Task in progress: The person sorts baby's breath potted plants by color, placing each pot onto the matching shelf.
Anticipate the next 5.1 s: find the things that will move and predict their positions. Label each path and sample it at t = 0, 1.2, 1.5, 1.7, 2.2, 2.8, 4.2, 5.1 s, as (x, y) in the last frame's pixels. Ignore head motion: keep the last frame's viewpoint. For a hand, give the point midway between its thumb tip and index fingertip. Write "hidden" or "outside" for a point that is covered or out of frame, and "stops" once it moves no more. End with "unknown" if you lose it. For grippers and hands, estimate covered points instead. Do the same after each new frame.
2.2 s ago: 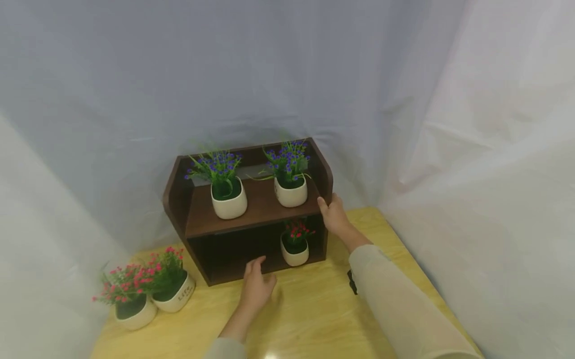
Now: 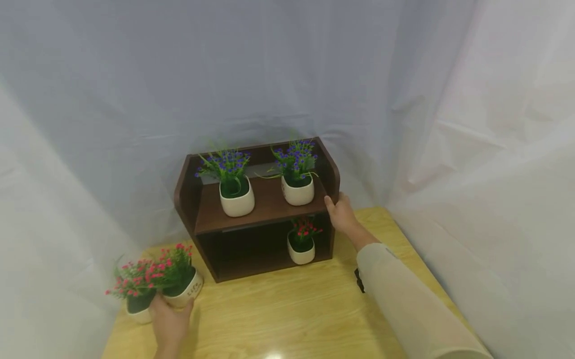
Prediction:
pink-red flowers in white pot: (179, 278) (180, 278) (180, 279) (180, 280) (182, 280) (184, 292) (242, 289) (260, 265)
left hand: (173, 291) (174, 286) (175, 286) (176, 287) (178, 285) (182, 288) (239, 297) (256, 273)

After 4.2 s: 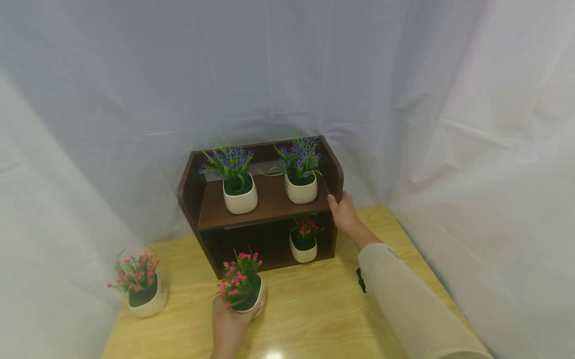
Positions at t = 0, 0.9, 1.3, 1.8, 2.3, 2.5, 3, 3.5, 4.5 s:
pink-red flowers in white pot: (243, 286) (262, 262) (260, 254) (263, 254) (264, 254) (263, 253) (269, 249) (275, 246) (276, 244)
left hand: (241, 294) (258, 271) (256, 265) (258, 262) (257, 263) (258, 260) (262, 255) (268, 251) (269, 248)

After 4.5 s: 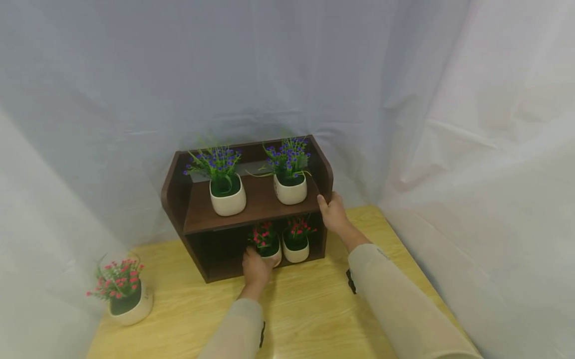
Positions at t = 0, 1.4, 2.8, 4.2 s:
left hand: (259, 250) (253, 264) (178, 321) unknown

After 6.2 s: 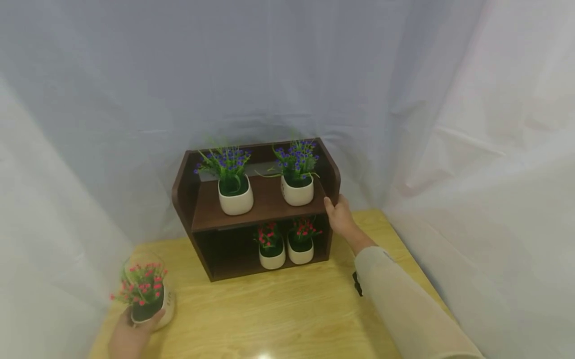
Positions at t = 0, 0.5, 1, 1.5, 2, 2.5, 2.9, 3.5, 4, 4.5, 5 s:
pink-red flowers in white pot: (147, 299) (163, 301) (186, 301) (214, 301) (228, 286) (235, 272) (235, 263) (235, 255) stops
left hand: (147, 301) (160, 305) (182, 306) (209, 306) (222, 292) (230, 277) (229, 269) (231, 260) (230, 257) stops

